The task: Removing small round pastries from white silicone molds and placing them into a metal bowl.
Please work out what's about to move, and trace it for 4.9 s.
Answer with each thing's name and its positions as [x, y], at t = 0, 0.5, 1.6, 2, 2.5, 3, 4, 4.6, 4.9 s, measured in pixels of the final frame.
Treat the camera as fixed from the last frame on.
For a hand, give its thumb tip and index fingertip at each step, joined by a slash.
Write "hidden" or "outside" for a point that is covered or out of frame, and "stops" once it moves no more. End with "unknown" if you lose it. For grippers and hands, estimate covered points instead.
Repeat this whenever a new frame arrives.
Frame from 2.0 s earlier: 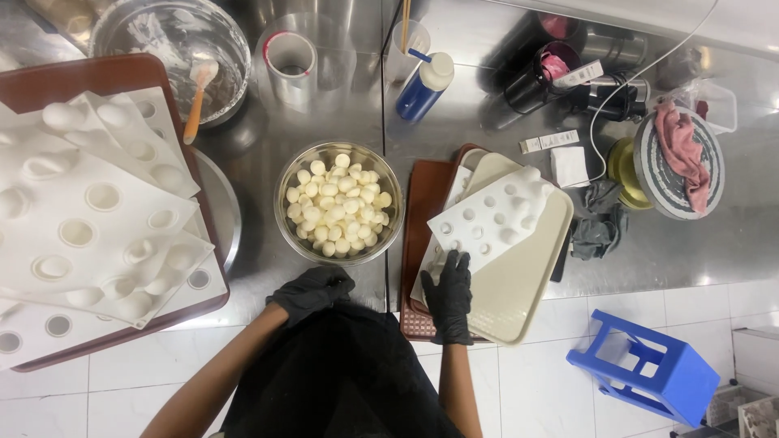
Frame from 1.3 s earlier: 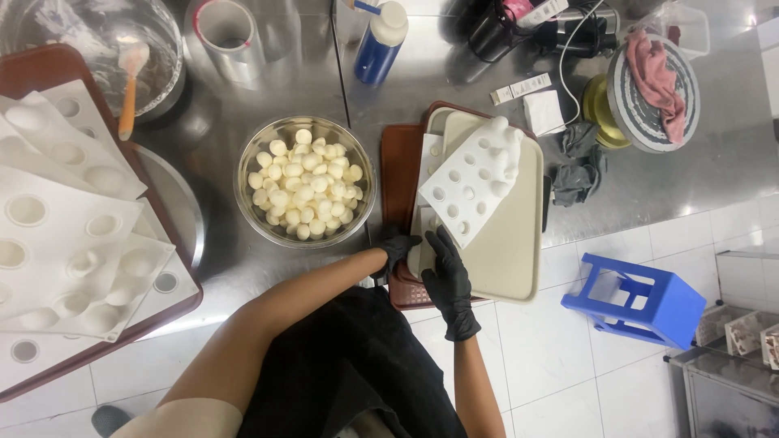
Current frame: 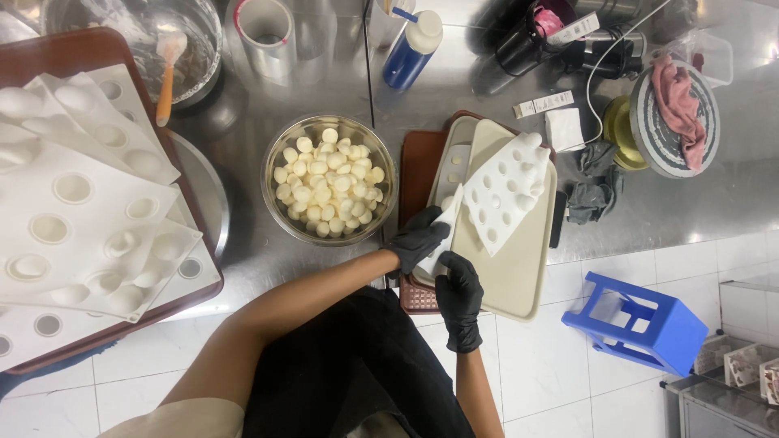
white silicone mold with small pastries: [443, 231] [393, 187] [479, 270] [469, 257] [472, 245] [473, 244] [509, 226] [458, 257] [438, 293]
white silicone mold with round pastries: [455, 164] [455, 164] [455, 164] hidden hidden hidden [459, 133] [543, 43] [399, 128]
beige plastic tray: [503, 221] [493, 225] [491, 199] [491, 199] [491, 199] [485, 195] [499, 168] [477, 208] [477, 219]
small round cream pastry: hidden hidden hidden hidden hidden hidden hidden [528, 30] [444, 73]
left hand: [444, 230]/[443, 215] [384, 184]/[399, 169] [417, 204]/[422, 204] [441, 152]/[440, 153] [437, 160]/[438, 153] [442, 151]/[436, 150] [454, 104]/[456, 95] [511, 23]/[504, 24] [393, 77]/[406, 101]
right hand: [445, 280]/[446, 258] [419, 280]/[416, 262] [423, 279]/[458, 249] [403, 283]/[419, 246] [398, 250]/[438, 213] [403, 247]/[432, 207] [460, 242]/[487, 211] [395, 265]/[420, 222] [443, 246]/[449, 216]

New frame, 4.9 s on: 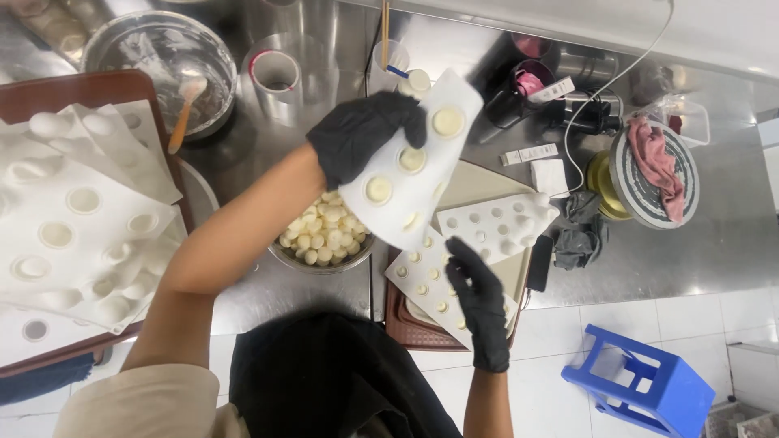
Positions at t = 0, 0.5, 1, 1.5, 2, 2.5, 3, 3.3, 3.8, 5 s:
white silicone mold with round pastries: [411, 164] [341, 307] [333, 291] [326, 292] [312, 286] [313, 287] [318, 274] [319, 272] [340, 282] [334, 267]
small round cream pastry: [448, 120] [366, 264] [351, 250] [339, 254] [323, 245] [335, 229] [346, 214] hidden hidden hidden
small round cream pastry: [413, 158] [337, 290] [325, 280] [320, 281] [310, 272] [308, 271] [300, 259] [311, 264] hidden [352, 242]
small round cream pastry: [379, 189] [308, 314] [306, 313] [305, 313] [299, 302] [300, 301] [290, 291] [293, 293] [308, 306] [316, 269]
left hand: [405, 122]/[415, 142] [337, 277]/[350, 256] [340, 255]/[352, 252] [329, 259]/[340, 243] [312, 238]/[315, 233] [306, 250]/[323, 238] [295, 222]/[308, 218] [316, 235]/[322, 226] [333, 290]/[345, 272] [315, 243]/[326, 243]
right hand: [446, 272]/[452, 244] [373, 264]/[368, 239] [367, 232]/[369, 231] [367, 230]/[368, 218] [311, 257]/[316, 225] [309, 259]/[304, 242] [346, 224]/[348, 203] [341, 231]/[336, 215] [360, 245]/[364, 247] [350, 242]/[343, 224]

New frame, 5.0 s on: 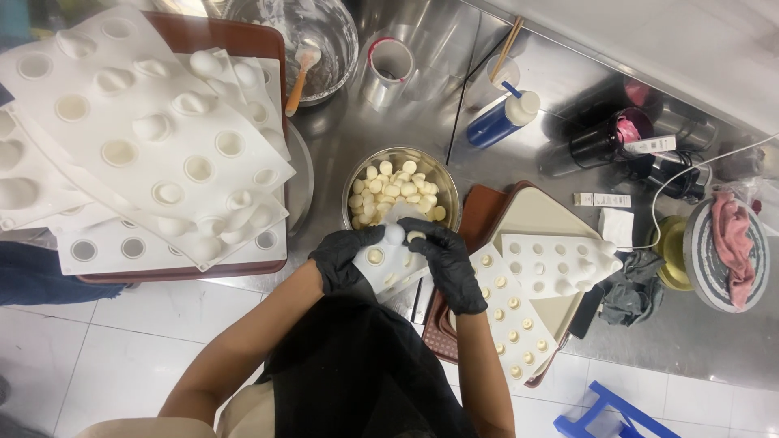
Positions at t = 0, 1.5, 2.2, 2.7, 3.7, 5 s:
white silicone mold with round pastries: [392, 258] [428, 264] [418, 264] [412, 256] [402, 254] [436, 267]
small round cream pastry: [375, 255] hidden [412, 251] [409, 230] [425, 239] hidden
left hand: [380, 231]/[386, 234] [410, 269]/[420, 263] [405, 251]/[413, 243] [399, 223]/[415, 212] [389, 223]/[402, 211] [408, 267]/[419, 255]
right hand: [415, 237]/[410, 218] [450, 237]/[448, 240] [444, 229]/[440, 236] [444, 229]/[442, 224] [415, 242]/[417, 227] [480, 266]/[459, 251]

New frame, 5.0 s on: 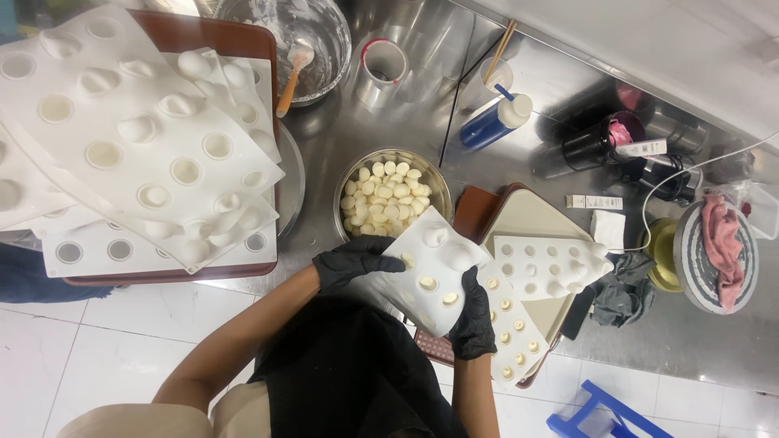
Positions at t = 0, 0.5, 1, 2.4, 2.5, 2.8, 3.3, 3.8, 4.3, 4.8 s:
white silicone mold with round pastries: [428, 270] [426, 281] [420, 277] [409, 270] [418, 265] [435, 254] [414, 259] [394, 235] [384, 255] [378, 246]
small round cream pastry: [449, 298] hidden hidden [443, 277] [446, 274] [450, 274] hidden hidden hidden hidden
left hand: [400, 270]/[411, 258] [419, 278]/[426, 261] [410, 294]/[423, 265] [382, 216]/[409, 229] [407, 250]/[419, 245] [428, 263]/[429, 256] [417, 264]/[420, 262] [386, 275]/[404, 243] [391, 252]/[396, 259] [372, 244]/[379, 253]
right hand: [472, 269]/[451, 254] [456, 270]/[442, 261] [443, 253]/[430, 251] [455, 254]/[443, 248] [459, 254]/[448, 247] [457, 250]/[450, 241] [432, 242]/[428, 239] [399, 253]/[406, 226] [406, 257]/[410, 247] [430, 235]/[424, 223]

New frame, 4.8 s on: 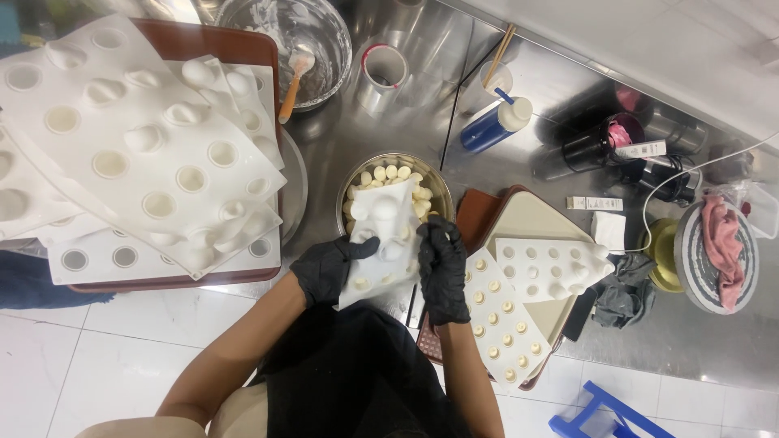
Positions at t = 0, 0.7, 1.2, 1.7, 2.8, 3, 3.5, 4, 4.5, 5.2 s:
white silicone mold with round pastries: [381, 243] [406, 239] [380, 307] [368, 322] [373, 289] [369, 265] [417, 280] [532, 272] [524, 276] [524, 276]
empty white silicone mold with large cavities: [142, 137] [142, 137] [142, 137] [142, 137] [142, 137] [142, 137] [142, 137] [142, 137] [142, 137] [88, 108]
small round cream pastry: hidden [428, 248] hidden hidden [390, 249] [424, 211] hidden hidden hidden hidden
left hand: [376, 242]/[382, 250] [383, 238]/[386, 219] [407, 279]/[389, 271] [401, 315]/[401, 306] [385, 229]/[380, 230] [396, 218]/[378, 236] [397, 215]/[398, 199] [401, 263]/[410, 244] [86, 199]/outside [141, 202]/[125, 177]
right hand: [434, 231]/[428, 220] [423, 256]/[423, 242] [399, 295]/[400, 273] [414, 267]/[406, 247] [376, 254]/[384, 233] [406, 221]/[421, 189] [462, 280]/[461, 270] [500, 306]/[535, 300] [313, 183]/[317, 135] [225, 167]/[209, 131]

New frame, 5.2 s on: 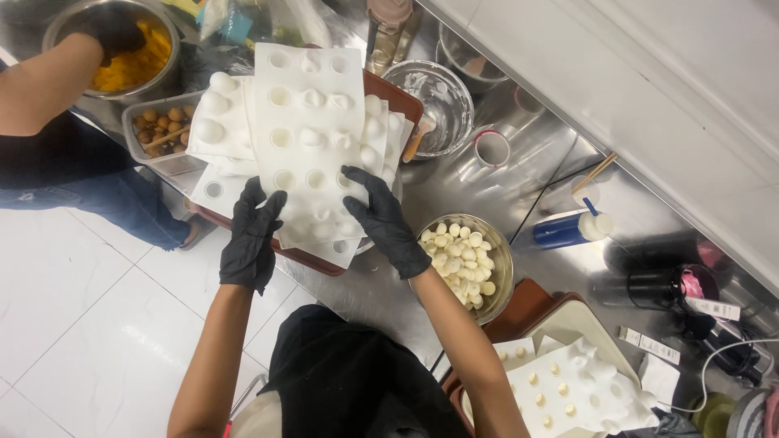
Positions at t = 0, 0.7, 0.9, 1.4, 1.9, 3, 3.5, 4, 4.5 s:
empty white silicone mold with large cavities: [309, 136] [307, 148] [308, 150] [312, 150] [316, 148] [317, 146] [315, 157] stops
left hand: [272, 204]/[263, 182] [269, 217]/[261, 197] [259, 226]/[262, 210] [280, 234]/[288, 214] [279, 228]/[278, 209] [290, 221]/[285, 187] [311, 240]/[327, 227] [287, 217]/[313, 220] [313, 261]/[325, 248]
right hand: [347, 201]/[347, 172] [362, 228]/[360, 205] [349, 226]/[348, 206] [361, 217]/[356, 204] [366, 219]/[352, 207] [368, 213]/[357, 205] [377, 207]/[352, 192] [366, 197]/[348, 197] [362, 198]/[355, 189]

